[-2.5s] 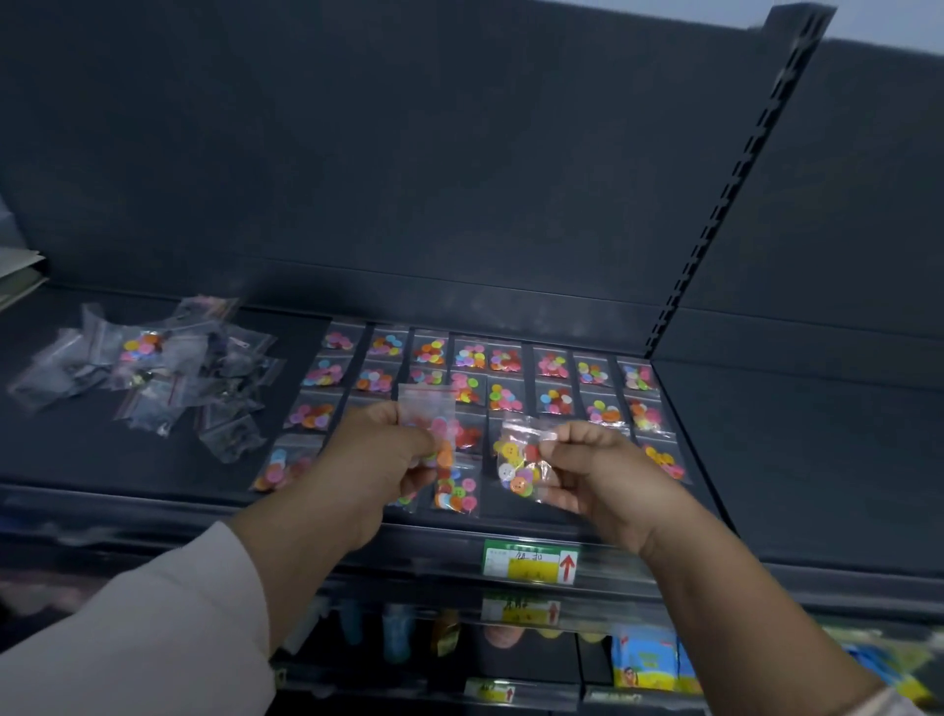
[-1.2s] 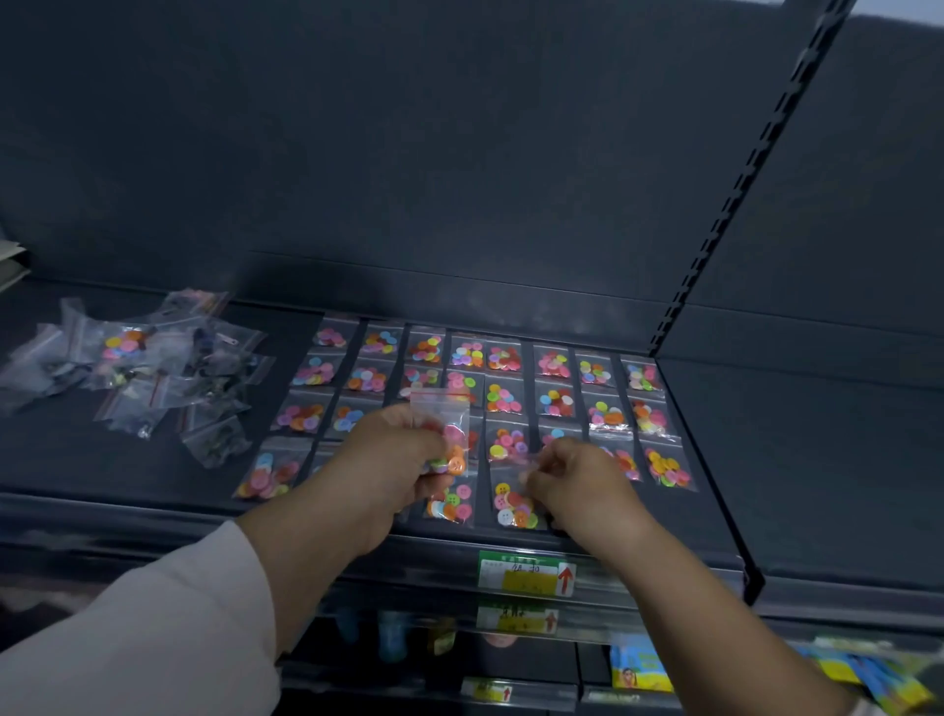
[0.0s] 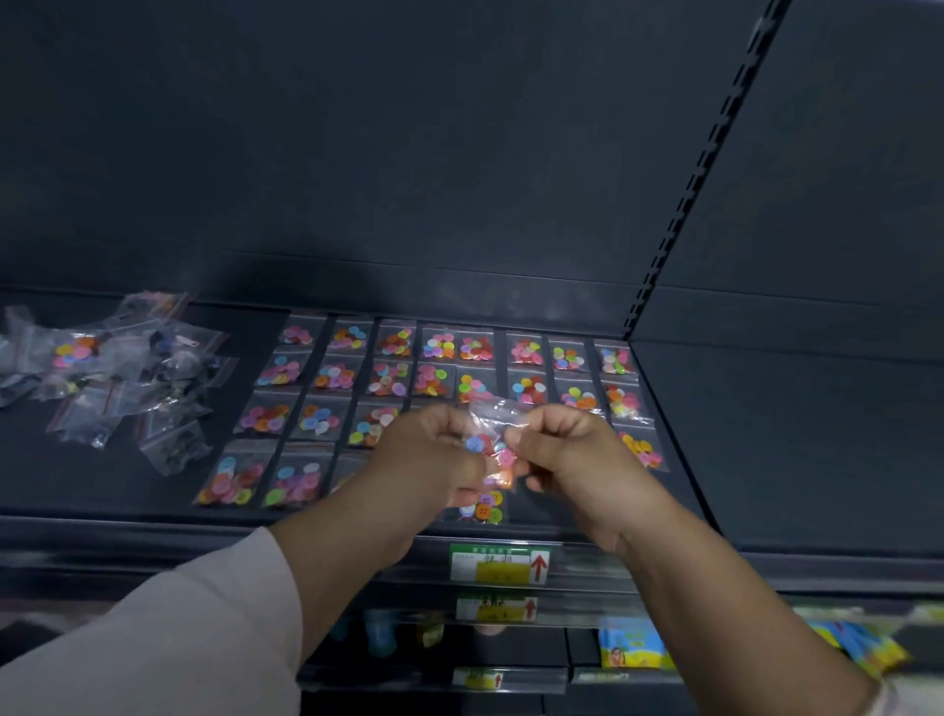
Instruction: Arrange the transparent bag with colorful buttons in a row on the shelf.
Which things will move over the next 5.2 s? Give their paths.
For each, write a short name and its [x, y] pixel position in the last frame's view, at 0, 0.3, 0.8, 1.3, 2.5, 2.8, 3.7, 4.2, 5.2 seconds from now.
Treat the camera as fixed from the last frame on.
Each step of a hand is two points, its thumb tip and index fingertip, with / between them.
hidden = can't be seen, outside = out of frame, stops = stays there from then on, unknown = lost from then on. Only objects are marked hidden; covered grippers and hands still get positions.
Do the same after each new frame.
clear bag of colorful buttons: [494, 441] [556, 463] [541, 499] [542, 499] hidden hidden hidden hidden hidden
clear bag of colorful buttons: [75, 351] [75, 351] [75, 351] [75, 351] [75, 351] [75, 351] outside [6, 310] [206, 336]
clear bag of colorful buttons: [152, 306] [152, 306] [152, 306] [152, 306] [152, 306] [152, 306] [152, 306] [157, 304] [274, 339]
left hand: [497, 465]/[490, 439] [484, 468]/[488, 454] [491, 471]/[495, 468] [492, 473]/[496, 463] outside/[11, 321] [35, 344]/[22, 350] outside outside [197, 337]/[201, 315]
right hand: [501, 435]/[509, 446] [561, 453]/[568, 453] [548, 474]/[540, 457] [533, 476]/[528, 465] [75, 332]/[86, 323] [87, 371]/[91, 362] [24, 335]/[78, 324] [154, 298]/[199, 300] [282, 321]/[283, 308]

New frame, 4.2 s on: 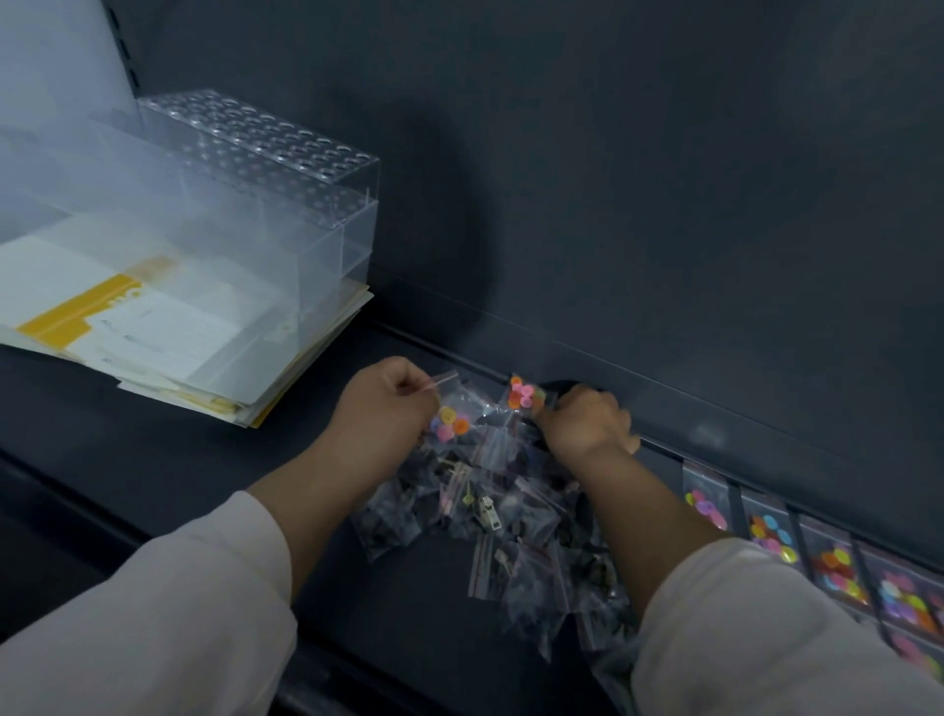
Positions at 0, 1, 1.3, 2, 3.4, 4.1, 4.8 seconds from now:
clear bag of colorful buttons: [453, 412] [727, 568] outside outside outside outside outside
clear bag of colorful buttons: [524, 396] [841, 623] outside outside outside stops
left hand: [430, 405]/[434, 404] [751, 593]/[752, 555] outside outside outside outside outside
right hand: [537, 398]/[566, 404] [856, 599]/[902, 608] outside outside outside outside outside

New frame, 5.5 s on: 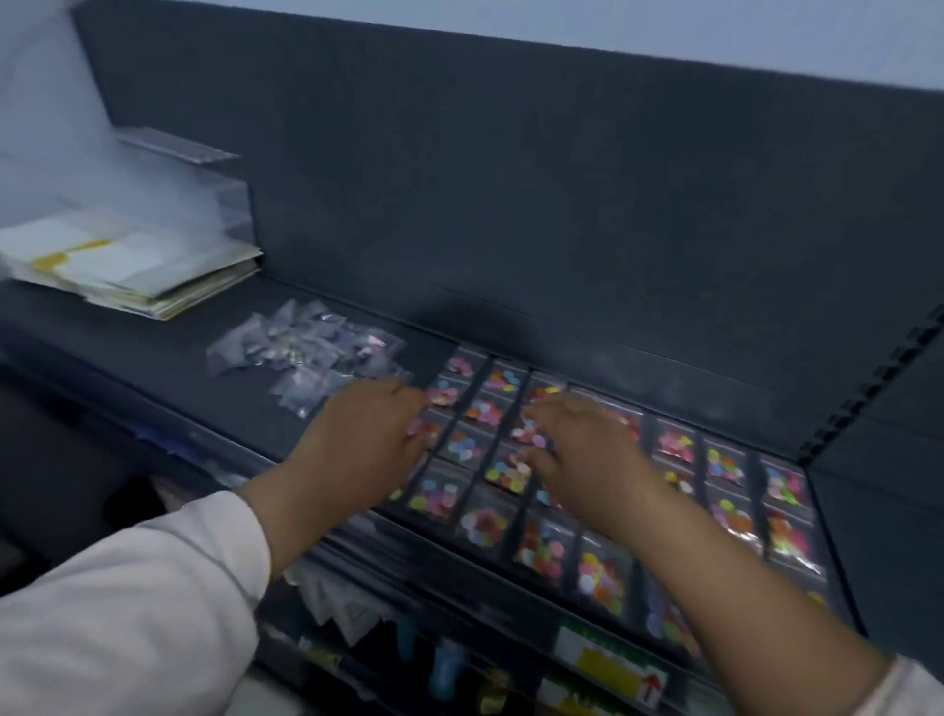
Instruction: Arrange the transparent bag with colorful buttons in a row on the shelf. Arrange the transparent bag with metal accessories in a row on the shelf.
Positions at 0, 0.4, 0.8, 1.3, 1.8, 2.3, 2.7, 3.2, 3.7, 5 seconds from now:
clear bag of metal accessories: hidden hidden [310, 389] [305, 388] [323, 342] [615, 596] outside outside outside outside
clear bag of metal accessories: [353, 430] [353, 430] [353, 430] [342, 403] [372, 395] outside outside outside outside outside
left hand: [425, 431]/[416, 413] [305, 374]/[310, 350] [308, 373]/[334, 357] [308, 376]/[300, 371] [331, 340]/[323, 333] [637, 642]/[635, 602] outside outside outside outside
right hand: [519, 441]/[522, 408] [363, 400]/[372, 398] [350, 417]/[350, 399] [336, 402]/[337, 380] [370, 387]/[384, 371] [682, 679]/[703, 689] outside outside outside outside

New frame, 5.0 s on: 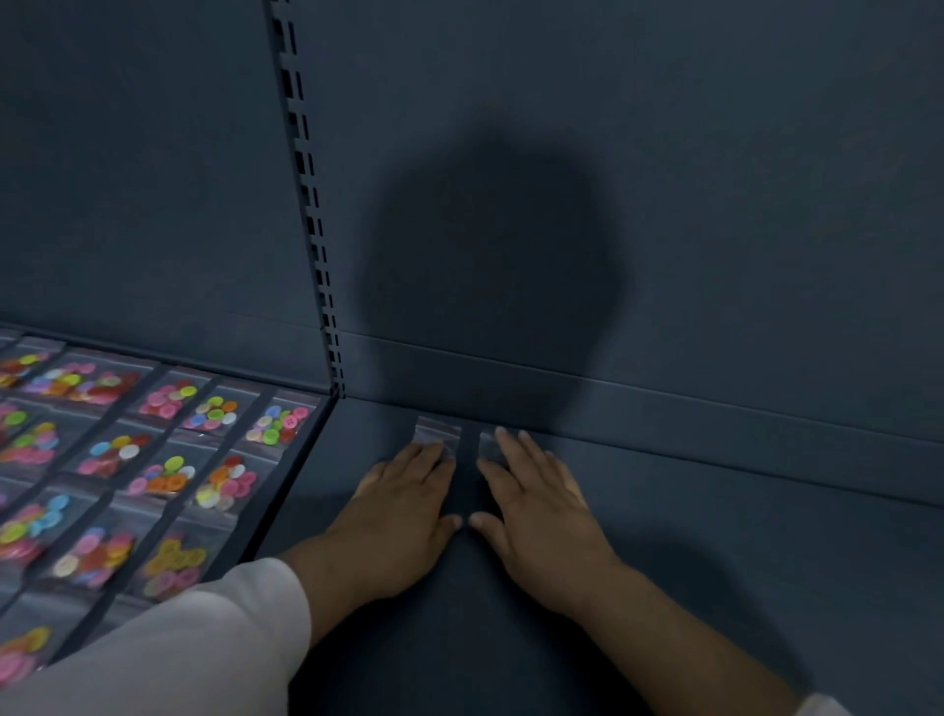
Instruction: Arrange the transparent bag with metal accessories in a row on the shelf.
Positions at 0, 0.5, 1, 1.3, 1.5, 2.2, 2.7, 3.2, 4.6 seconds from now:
left hand: [465, 506]/[456, 438] [465, 498]/[454, 432] [468, 491]/[455, 429] [457, 484]/[441, 411] [427, 481]/[410, 403] outside outside outside outside
right hand: [475, 512]/[479, 442] [470, 511]/[477, 434] [467, 514]/[476, 437] [472, 506]/[478, 428] [451, 492]/[463, 426] outside outside outside outside

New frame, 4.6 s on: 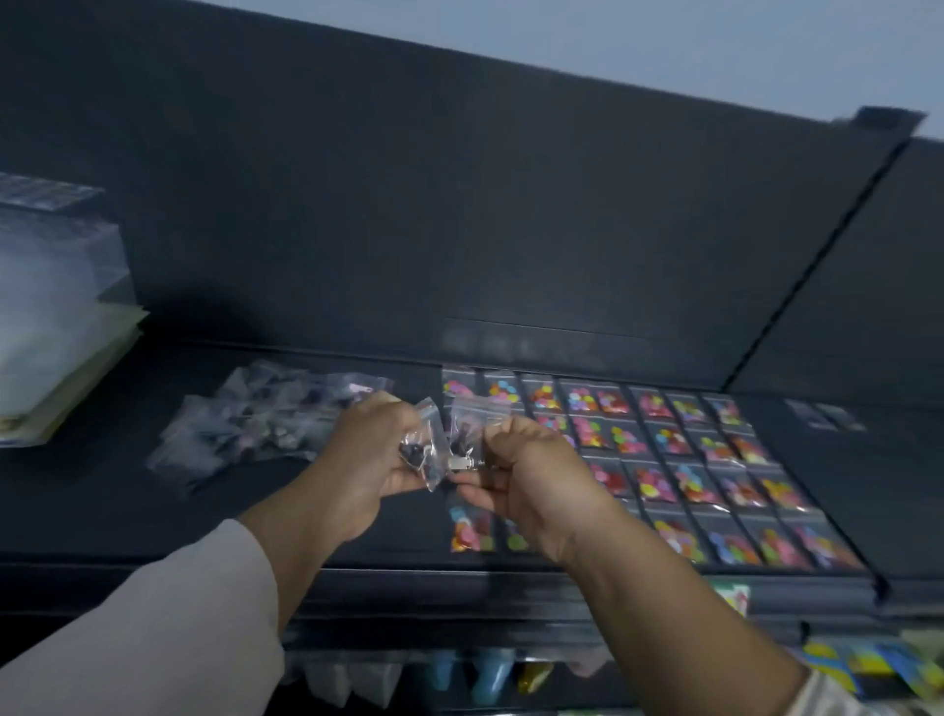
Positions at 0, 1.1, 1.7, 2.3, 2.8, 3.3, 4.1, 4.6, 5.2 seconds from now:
clear bag of metal accessories: [425, 443] outside outside outside [920, 449] [891, 430] [877, 419] stops
clear bag of metal accessories: [476, 434] outside outside outside [930, 427] [928, 436] [925, 420] [921, 421] [915, 424]
left hand: [421, 425]/[427, 417] outside outside outside [943, 450]/[929, 428] outside/[910, 424] [933, 448]/[896, 411] outside/[900, 402] [940, 473]/[887, 419]
right hand: [484, 436]/[478, 438] outside outside outside outside outside/[934, 431] outside/[910, 418] outside/[911, 412] outside/[895, 428]

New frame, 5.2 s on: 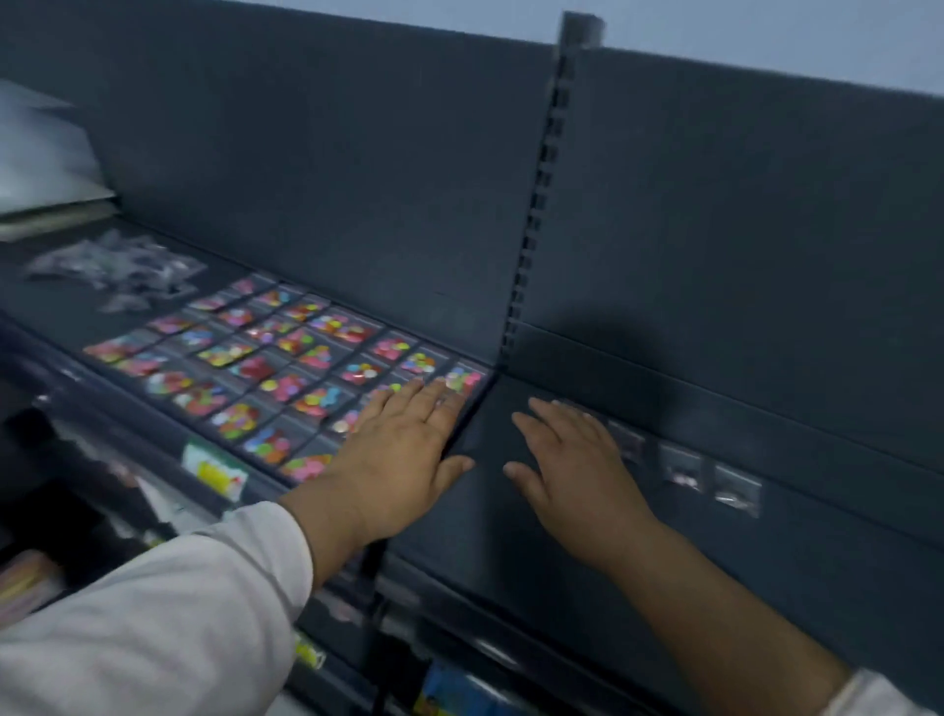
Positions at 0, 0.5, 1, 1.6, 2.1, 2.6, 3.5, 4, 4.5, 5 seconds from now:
clear bag of metal accessories: hidden hidden [127, 298] [127, 298] [118, 296] [84, 262] [101, 307] [220, 456] [404, 616] [641, 542]
clear bag of metal accessories: hidden hidden hidden hidden [156, 274] [113, 263] [82, 336] [180, 497] outside [712, 630]
left hand: [476, 449]/[464, 376] outside outside [105, 289]/[88, 298] [100, 288]/[87, 286] [82, 257]/[78, 251] [100, 283]/[114, 296] [201, 478]/[213, 446] [410, 594]/[405, 604] [649, 514]/[655, 520]
right hand: [503, 457]/[511, 405] [110, 408]/[148, 346] [97, 300]/[115, 287] [161, 290]/[169, 281] [166, 277]/[173, 283] [141, 253]/[123, 249] [109, 301]/[103, 284] [173, 490]/[194, 471] outside [703, 621]/[711, 613]

